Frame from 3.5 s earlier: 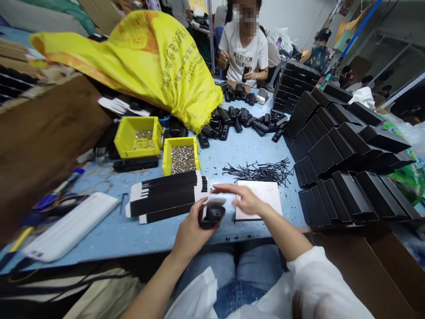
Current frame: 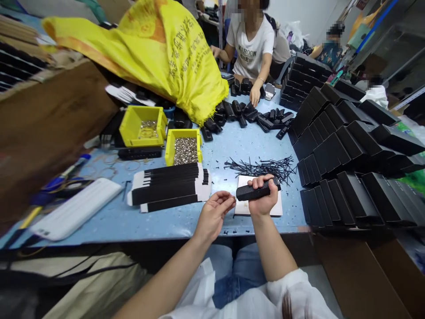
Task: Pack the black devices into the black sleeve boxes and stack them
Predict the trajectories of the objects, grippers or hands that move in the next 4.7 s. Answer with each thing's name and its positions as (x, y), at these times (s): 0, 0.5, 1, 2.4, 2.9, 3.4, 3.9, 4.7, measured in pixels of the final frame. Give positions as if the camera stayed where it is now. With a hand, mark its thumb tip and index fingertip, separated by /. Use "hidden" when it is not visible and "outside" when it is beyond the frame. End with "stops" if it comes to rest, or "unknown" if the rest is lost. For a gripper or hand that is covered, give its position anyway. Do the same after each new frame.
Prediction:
black device: (256, 190) (259, 199) (262, 197) (265, 197) (265, 197) (265, 202) (206, 206) hidden
black sleeve box: (173, 203) (173, 203) (181, 202) (223, 224) (222, 230) (210, 206) (206, 212) (217, 207)
left hand: (234, 199)/(229, 196) (224, 208)/(218, 200) (192, 202)/(191, 196) (236, 227)/(233, 211) (241, 223)/(231, 184) (201, 195)/(203, 187) (217, 212)/(200, 195) (225, 209)/(221, 194)
right hand: (268, 181)/(266, 181) (262, 193)/(260, 196) (255, 188)/(260, 177) (237, 205)/(233, 198) (235, 209)/(229, 198) (264, 205)/(259, 196) (221, 182)/(220, 171) (225, 195)/(225, 189)

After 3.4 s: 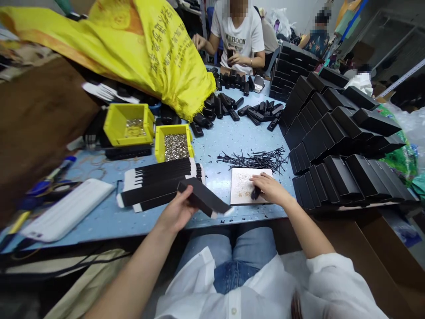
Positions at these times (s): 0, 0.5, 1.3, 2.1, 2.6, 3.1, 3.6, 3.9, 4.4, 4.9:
black device: (256, 190) (199, 196) hidden hidden hidden hidden hidden hidden hidden hidden
black sleeve box: (203, 198) (200, 203) (210, 197) (221, 198) (320, 171) hidden hidden hidden hidden hidden
black device: (273, 124) (273, 124) (273, 124) (273, 124) (273, 124) (269, 125) (253, 135) (242, 175) (242, 185) (253, 183)
left hand: (193, 187)/(195, 180) (210, 202)/(192, 188) (218, 199)/(214, 186) (219, 190)/(207, 173) unknown
right hand: (256, 193)/(251, 185) (211, 173)/(211, 163) (217, 186)/(216, 180) (223, 218)/(234, 177) (307, 164)/(310, 151) (264, 131)/(269, 127) (250, 145)/(251, 137) (243, 178)/(244, 168) (248, 174)/(249, 178) (247, 179)/(252, 172)

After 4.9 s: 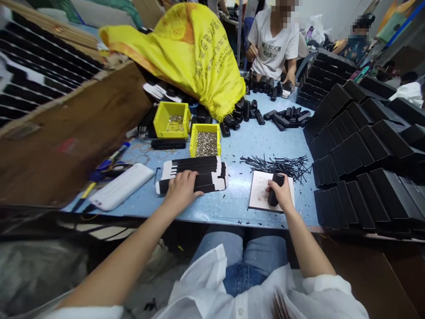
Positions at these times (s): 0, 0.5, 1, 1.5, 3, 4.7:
black device: (275, 190) (274, 196) (274, 196) (274, 196) (221, 192) hidden
black sleeve box: (198, 188) (205, 204) (223, 215) (231, 211) (220, 198) (266, 209)
left hand: (199, 190)/(196, 176) (218, 195)/(217, 192) (227, 230)/(228, 198) (243, 214)/(228, 177) (228, 201)/(216, 186) (248, 202)/(238, 179)
right hand: (268, 185)/(273, 178) (259, 200)/(257, 192) (240, 217)/(243, 214) (238, 207)/(231, 196) (260, 153)/(260, 153) (263, 236)/(272, 201)

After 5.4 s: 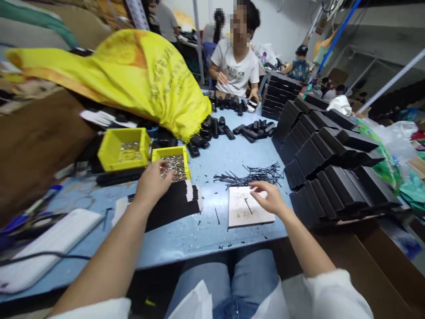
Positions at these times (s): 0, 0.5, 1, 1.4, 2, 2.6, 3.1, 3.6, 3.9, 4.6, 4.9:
black device: (193, 150) (196, 158) (235, 200) (253, 202) (257, 203) stops
black sleeve box: hidden hidden hidden hidden hidden hidden (182, 210) (159, 224) (201, 211) (193, 236) (204, 235)
left hand: (176, 173)/(171, 166) (174, 173)/(176, 174) (203, 204)/(204, 201) (232, 216)/(224, 213) (238, 217)/(225, 218) (239, 216)/(228, 218) (195, 219)/(188, 205) (177, 222)/(173, 218) (211, 219)/(211, 209) (203, 226)/(213, 210) (216, 254)/(215, 216)
right hand: (256, 188)/(253, 182) (198, 163)/(199, 160) (236, 188)/(234, 187) (261, 189)/(258, 190) (265, 190)/(262, 193) (268, 188)/(265, 192) (259, 201)/(263, 201) (257, 197)/(257, 190) (215, 212)/(227, 185) (226, 229)/(211, 224) (212, 236)/(216, 231)

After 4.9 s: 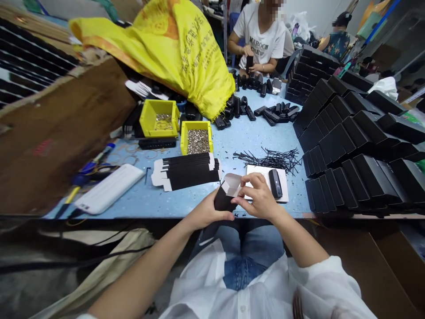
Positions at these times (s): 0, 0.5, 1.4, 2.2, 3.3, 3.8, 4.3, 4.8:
black device: (276, 183) (276, 183) (283, 183) (233, 189) hidden hidden hidden hidden
black sleeve box: (224, 198) (236, 201) (229, 183) (231, 192) (230, 193) (388, 176) hidden hidden
stack of flat black sleeve boxes: (186, 171) (186, 171) (186, 171) (186, 171) (186, 171) (186, 171) (178, 176) (186, 171)
left hand: (235, 216)/(234, 186) (246, 218)/(247, 191) (219, 176)/(223, 174) (237, 197)/(229, 173) (234, 189)/(221, 168) (220, 183)/(215, 175) unknown
right hand: (232, 200)/(236, 197) (242, 185)/(237, 174) (276, 184)/(286, 169) (260, 179)/(259, 174) (230, 215)/(241, 179) (362, 175)/(375, 163) (195, 176)/(188, 160) (203, 190)/(209, 173)

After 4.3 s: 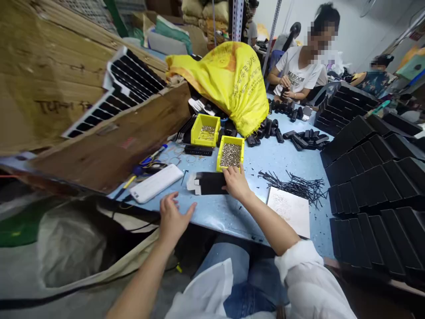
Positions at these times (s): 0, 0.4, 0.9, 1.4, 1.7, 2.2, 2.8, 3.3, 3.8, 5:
stack of flat black sleeve boxes: (211, 183) (220, 181) (215, 179) stops
black sleeve box: hidden hidden hidden (243, 220) (252, 228) (249, 223) (225, 214) (222, 192) (233, 209) (236, 188)
black device: hidden hidden (253, 140) (253, 140) (253, 140) (253, 140) (253, 139) (269, 189) (237, 204) (246, 197)
right hand: (224, 186)/(222, 170) (233, 204)/(240, 188) (259, 210)/(257, 204) (252, 218)/(254, 211) (269, 215)/(264, 206) (257, 222)/(251, 206) (256, 142)/(257, 138) (279, 192)/(278, 180) (251, 201)/(253, 193) (268, 199)/(271, 190)

